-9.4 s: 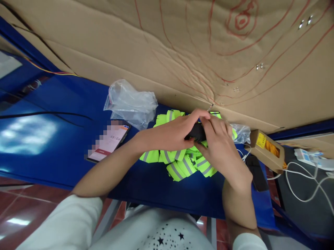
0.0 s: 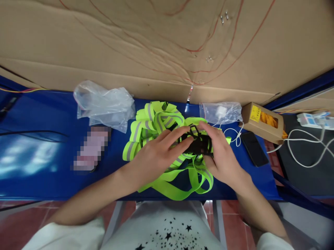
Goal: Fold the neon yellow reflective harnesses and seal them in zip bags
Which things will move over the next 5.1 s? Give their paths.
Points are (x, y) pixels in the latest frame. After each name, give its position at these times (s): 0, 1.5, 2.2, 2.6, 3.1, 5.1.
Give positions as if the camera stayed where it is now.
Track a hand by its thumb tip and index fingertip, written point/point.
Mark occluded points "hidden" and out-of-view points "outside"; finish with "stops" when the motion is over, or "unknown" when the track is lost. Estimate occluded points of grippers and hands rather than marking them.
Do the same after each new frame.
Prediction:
neon yellow reflective harness: (190, 158) (199, 136) (176, 129) (177, 134) (180, 131) (189, 132)
left hand: (175, 147)/(191, 140) (196, 157)/(203, 116) (187, 110)/(186, 103) (190, 127)/(192, 105) (193, 122)/(184, 94) (212, 146)/(218, 148)
right hand: (209, 154)/(198, 123) (235, 99)/(241, 71) (199, 121)/(189, 109) (193, 125)/(193, 107) (190, 114)/(187, 106) (208, 119)/(202, 106)

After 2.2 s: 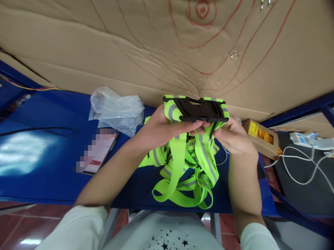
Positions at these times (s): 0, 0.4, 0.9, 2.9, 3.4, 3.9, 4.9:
neon yellow reflective harness: (193, 139) (193, 144) (194, 141) (203, 142) (202, 149) (185, 105) (143, 91)
left hand: (209, 125)/(204, 119) (206, 138)/(210, 121) (208, 134)/(200, 110) (224, 156)/(228, 158) (223, 129)/(233, 162) (195, 101)/(205, 110) (95, 60)/(152, 62)
right hand: (212, 134)/(203, 123) (206, 137)/(207, 122) (205, 128)/(202, 120) (221, 133)/(219, 123) (224, 144)/(214, 134) (197, 163)/(191, 161) (162, 151)/(163, 152)

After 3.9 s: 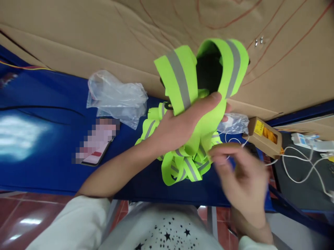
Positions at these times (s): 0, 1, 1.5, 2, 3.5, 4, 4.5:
neon yellow reflective harness: (204, 97) (156, 76) (145, 66) (149, 74) (217, 124) (222, 122) (217, 131)
left hand: (219, 92)/(226, 104) (102, 22)/(170, 39) unknown
right hand: (210, 161)/(202, 159) (169, 145)/(170, 147) (178, 140)/(173, 137) (188, 173)/(184, 160) (232, 145)/(228, 99) (226, 119)/(233, 100) (222, 132)/(216, 104)

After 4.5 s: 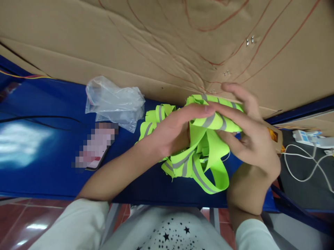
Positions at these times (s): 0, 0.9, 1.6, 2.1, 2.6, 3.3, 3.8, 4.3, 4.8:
neon yellow reflective harness: (210, 132) (200, 105) (216, 102) (207, 87) (213, 111) (210, 104) (188, 89) (194, 93) (178, 77)
left hand: (215, 112)/(225, 114) (190, 112)/(200, 81) (207, 146)/(218, 52) (212, 96)/(214, 85) (219, 130)/(214, 100) (195, 77)/(216, 87) (190, 96)/(192, 66) (206, 112)/(204, 75) (183, 76)/(180, 68)
right hand: (216, 132)/(207, 105) (190, 125)/(182, 119) (223, 103)/(204, 95) (207, 108)/(207, 83) (208, 126)/(217, 97) (212, 114)/(214, 93) (199, 123)/(211, 77) (207, 107)/(212, 85) (232, 94)/(224, 93)

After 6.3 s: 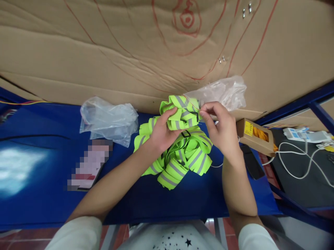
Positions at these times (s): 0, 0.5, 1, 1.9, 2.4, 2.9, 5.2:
neon yellow reflective harness: (182, 112) (172, 105) (169, 103) (200, 106) (212, 105) (185, 106) (199, 101)
clear plastic zip bag: (219, 94) (199, 100) (187, 97) hidden hidden (188, 56) (190, 98)
left hand: (179, 107)/(182, 105) (168, 101)/(168, 95) (167, 99)/(168, 96) (196, 123)/(186, 106) (210, 140)/(199, 88) (171, 109)/(178, 104) (178, 129)/(184, 113)
right hand: (203, 113)/(201, 115) (195, 114)/(194, 115) (176, 119)/(178, 121) (194, 130)/(191, 106) (199, 121)/(199, 110) (178, 124)/(187, 107) (223, 107)/(230, 90)

